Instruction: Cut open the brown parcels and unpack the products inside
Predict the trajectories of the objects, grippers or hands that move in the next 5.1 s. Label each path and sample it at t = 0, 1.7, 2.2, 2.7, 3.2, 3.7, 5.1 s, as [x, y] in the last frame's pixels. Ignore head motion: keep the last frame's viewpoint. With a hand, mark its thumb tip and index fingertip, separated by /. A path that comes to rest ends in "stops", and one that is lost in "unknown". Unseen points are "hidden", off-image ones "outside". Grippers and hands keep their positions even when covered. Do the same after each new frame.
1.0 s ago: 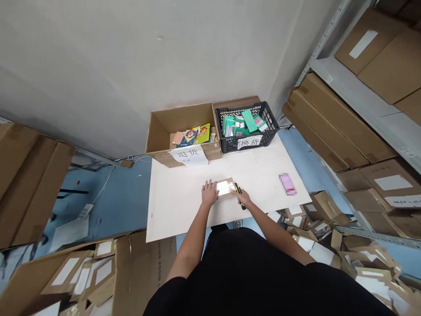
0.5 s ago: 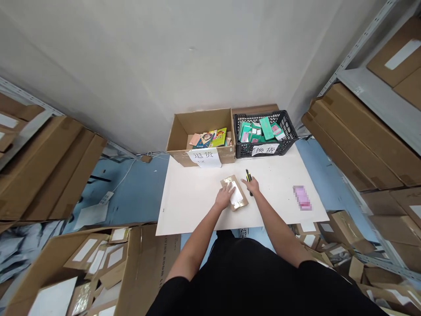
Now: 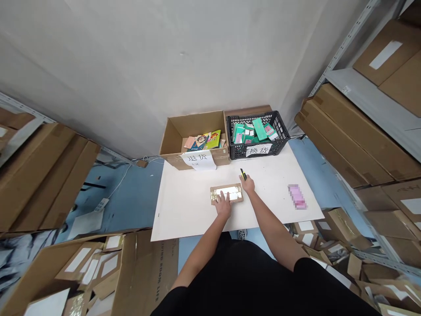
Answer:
black and yellow utility knife: [245, 177] hidden [245, 189] [234, 192] [231, 191] [219, 184] [248, 195]
left hand: [230, 201]/[227, 192] [226, 194]/[222, 186] [232, 203]/[231, 194] [229, 205]/[224, 194] [219, 202]/[213, 190] [227, 201]/[218, 185] [229, 197]/[229, 188]

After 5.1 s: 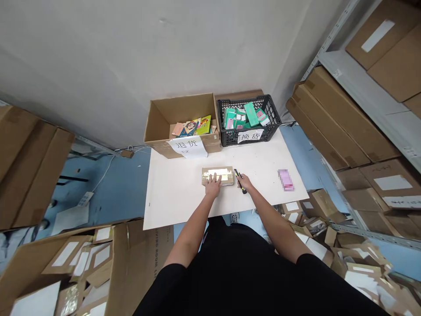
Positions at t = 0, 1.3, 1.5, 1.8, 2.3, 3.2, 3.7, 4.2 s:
black and yellow utility knife: [240, 181] [239, 169] [235, 182] [244, 161] [248, 185] [257, 179] [259, 182] [259, 182]
left hand: [221, 184]/[221, 175] [215, 181]/[219, 172] [216, 183]/[226, 176] [227, 186]/[225, 173] [230, 185]/[224, 174] [223, 178]/[216, 168] [216, 182]/[209, 180] [209, 185]/[208, 179]
right hand: [236, 175]/[238, 178] [231, 167]/[236, 169] [226, 180]/[233, 179] [238, 160]/[241, 162] [242, 177]/[244, 185] [247, 178]/[250, 175] [225, 173]/[231, 167] unknown

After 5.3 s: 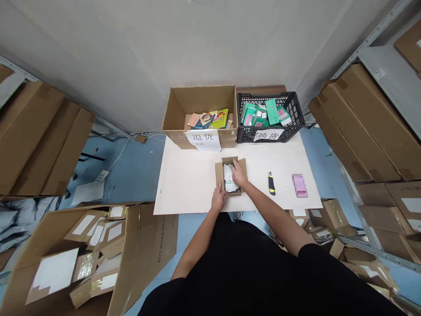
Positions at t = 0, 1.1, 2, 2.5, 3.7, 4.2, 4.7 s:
small brown parcel with white padding: [230, 177] [232, 177] [233, 177] [230, 179] [200, 182] stops
white tumbler bottle: hidden hidden hidden hidden hidden [236, 176] [241, 165]
left hand: [227, 196]/[227, 194] [227, 195]/[229, 194] [226, 194]/[227, 194] [224, 193]/[225, 189] [236, 174]/[236, 166] [236, 185]/[235, 169] [238, 184]/[234, 169]
right hand: [234, 174]/[228, 164] [234, 170]/[230, 164] [229, 180]/[230, 174] [229, 173]/[225, 158] [242, 174]/[237, 169] [236, 181]/[237, 174] [241, 169]/[242, 158]

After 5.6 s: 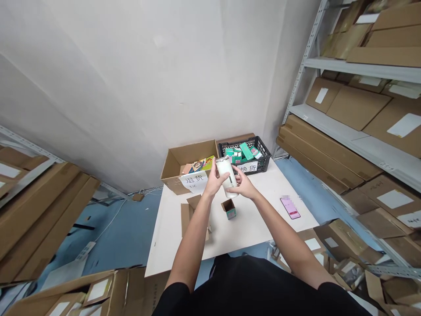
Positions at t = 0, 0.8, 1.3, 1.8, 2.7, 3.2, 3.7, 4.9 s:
green product box: [229, 209] [229, 209] [229, 209] [229, 209] [231, 212] [230, 216] [230, 216] [251, 153]
white tumbler bottle: [227, 177] [230, 176] [228, 175] [226, 176] [226, 199] [229, 214] hidden hidden
left hand: [229, 172]/[215, 156] [232, 166]/[218, 150] [228, 167]/[217, 152] [227, 170]/[218, 153] [229, 202]/[229, 193] [224, 206]/[224, 200] unknown
right hand: [227, 192]/[231, 166] [228, 187]/[238, 164] [227, 188]/[238, 164] [227, 190]/[237, 167] [234, 203]/[234, 206] [234, 209]/[233, 205] [231, 204]/[233, 208] [262, 131]/[263, 128]

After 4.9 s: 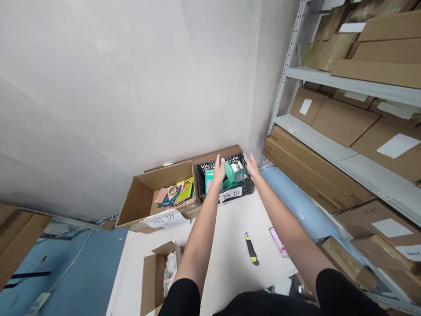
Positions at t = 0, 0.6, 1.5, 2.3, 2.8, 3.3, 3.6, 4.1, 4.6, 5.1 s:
small brown parcel with white padding: [163, 276] [170, 282] [242, 258] hidden hidden hidden hidden hidden hidden hidden
left hand: [224, 159]/[221, 155] [172, 250]/[171, 240] [239, 307]/[243, 305] outside outside/[315, 315] outside outside outside outside outside
right hand: [244, 157]/[246, 152] [184, 236]/[184, 223] [255, 306]/[250, 303] outside outside outside outside outside outside outside

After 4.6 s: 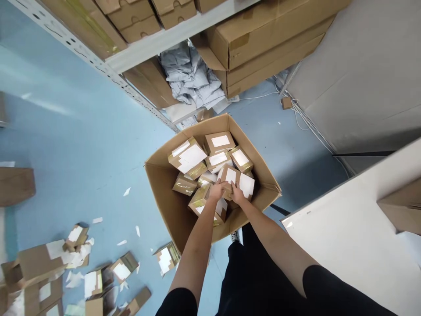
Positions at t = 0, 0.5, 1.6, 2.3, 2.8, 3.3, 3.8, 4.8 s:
small brown parcel with white label: [229, 179] [232, 180] [400, 300] [413, 308] outside outside outside outside
left hand: [223, 192]/[227, 182] [230, 202]/[228, 187] unknown
right hand: [232, 196]/[231, 182] [243, 202]/[236, 184] outside/[393, 306] outside outside outside outside outside

